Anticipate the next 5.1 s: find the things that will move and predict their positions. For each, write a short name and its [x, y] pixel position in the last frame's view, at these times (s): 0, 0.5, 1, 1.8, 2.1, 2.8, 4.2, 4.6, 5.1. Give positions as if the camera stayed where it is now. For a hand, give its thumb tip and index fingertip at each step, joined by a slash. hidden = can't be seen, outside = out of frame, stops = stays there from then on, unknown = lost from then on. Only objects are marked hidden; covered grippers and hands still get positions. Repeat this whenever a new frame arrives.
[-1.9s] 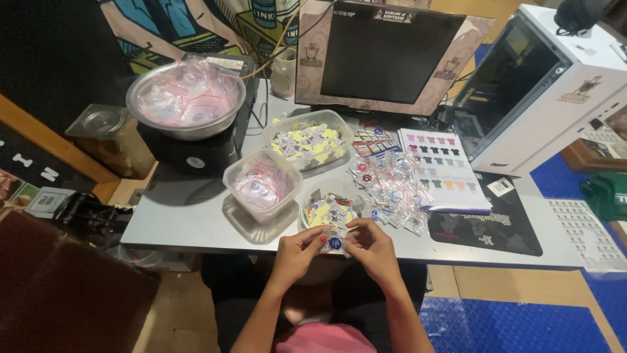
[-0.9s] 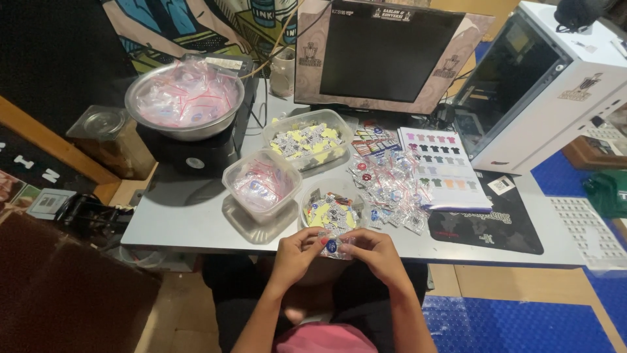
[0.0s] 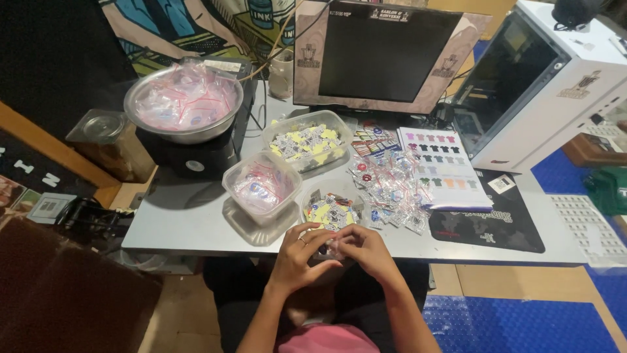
small zip bag with blue round sticker: [325, 248] [307, 237] [313, 234] [328, 236] [333, 239] [331, 237] [328, 238] [332, 237] [333, 244]
small sticker: hidden hidden [337, 206] [342, 230] [341, 235] hidden hidden hidden hidden
left hand: [340, 261]/[333, 235] [323, 244]/[312, 223] [329, 239]/[317, 221] [339, 242]/[333, 222] [341, 248]/[338, 227] [322, 235]/[317, 215] [334, 248]/[324, 222] [323, 235]/[323, 228] [326, 241]/[325, 232]
right hand: [332, 244]/[333, 242] [332, 223]/[320, 210] [339, 218]/[337, 211] [343, 236]/[346, 232] [341, 240]/[347, 238] [344, 243]/[354, 228] [340, 246]/[341, 237] [346, 241]/[348, 233] [341, 246]/[347, 243]

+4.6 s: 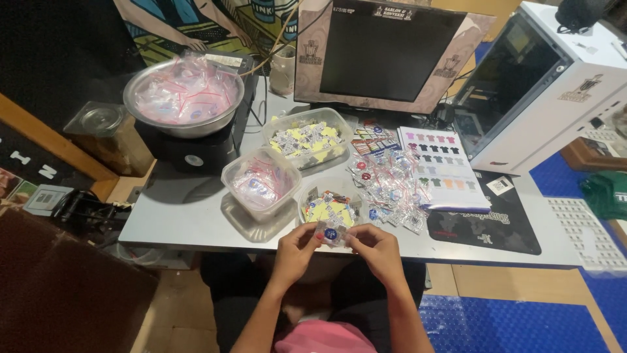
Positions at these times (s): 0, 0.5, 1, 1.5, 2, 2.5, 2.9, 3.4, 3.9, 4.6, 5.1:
small zip bag with blue round sticker: [331, 234] [332, 241] [332, 240] [334, 242] [333, 244] [334, 240] [330, 243] [302, 237] [308, 235] [319, 239] [322, 240]
small grey sticker: hidden hidden hidden hidden hidden hidden hidden hidden [339, 205] [359, 214] [340, 230]
left hand: [322, 233]/[322, 225] [324, 239]/[324, 229] [323, 236]/[323, 234] [326, 239]/[323, 231] [326, 241]/[324, 236] [328, 243]/[319, 215] [338, 253]/[332, 230] [318, 241]/[307, 222] [322, 240]/[311, 222] [334, 244]/[324, 226] [337, 246]/[328, 227]
right hand: [345, 239]/[347, 231] [339, 244]/[345, 240] [341, 242]/[342, 237] [344, 247]/[344, 238] [343, 245]/[340, 239] [345, 242]/[346, 239] [337, 241]/[333, 235] [330, 226]/[326, 210] [342, 208]/[341, 201] [358, 222]/[360, 208] [343, 235]/[351, 241]

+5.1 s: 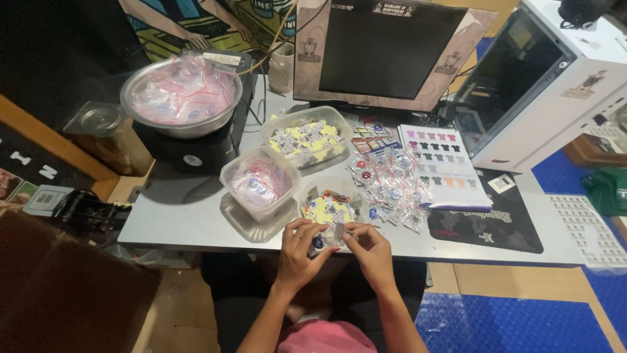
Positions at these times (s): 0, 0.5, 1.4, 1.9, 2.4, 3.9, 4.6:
small zip bag with blue round sticker: [322, 240] [326, 243] [325, 244] [329, 243] [332, 250] [336, 252] [328, 243]
left hand: [337, 246]/[328, 227] [338, 248]/[328, 229] [330, 247]/[326, 227] [330, 248]/[324, 229] [328, 248]/[328, 234] [328, 251]/[329, 241] [319, 245]/[320, 232]
right hand: [343, 235]/[351, 242] [343, 244]/[350, 248] [343, 245]/[341, 239] [344, 246]/[348, 239] [342, 248]/[349, 248] [347, 251]/[346, 248] [342, 242]/[343, 234]

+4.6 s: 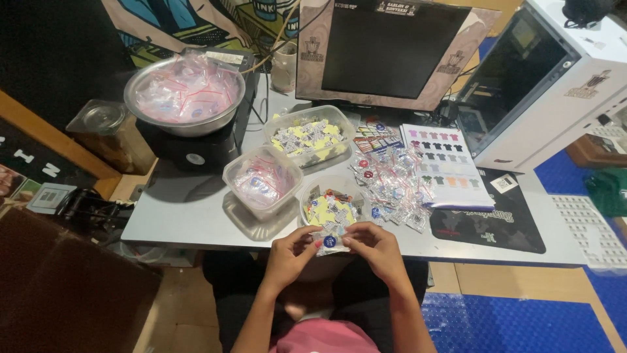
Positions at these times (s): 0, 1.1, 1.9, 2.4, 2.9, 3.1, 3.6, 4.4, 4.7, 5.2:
small zip bag with blue round sticker: [330, 241] [342, 248] hidden hidden [383, 185] stops
small clear zip bag with red seal: hidden hidden hidden hidden hidden hidden hidden hidden [267, 187] [276, 198]
left hand: [321, 243]/[322, 230] [335, 242]/[333, 241] [336, 231]/[323, 196] [337, 233]/[324, 198] [336, 233]/[323, 198] [336, 236]/[321, 198] [301, 203]/[296, 193] [283, 199]/[284, 190] [272, 189]/[274, 183] [284, 188]/[283, 187]
right hand: [345, 241]/[345, 232] [349, 246]/[359, 247] [361, 188]/[371, 168] [356, 177]/[366, 161] [392, 155]/[393, 162] [407, 153]/[403, 155] [371, 198]/[352, 192] [363, 203]/[346, 199] [362, 203]/[345, 198] [361, 207]/[345, 200]

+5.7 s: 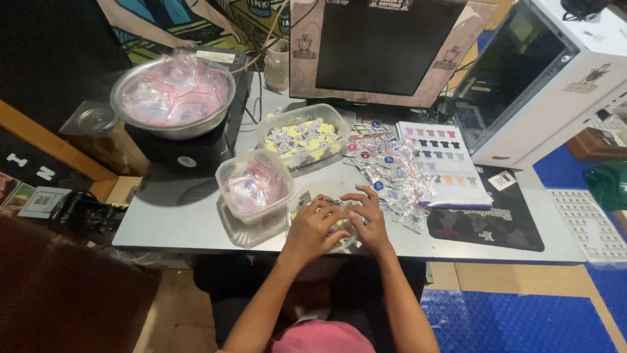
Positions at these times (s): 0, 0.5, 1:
left hand: [347, 231]/[346, 216] [341, 232]/[340, 210] [344, 227]/[340, 202]

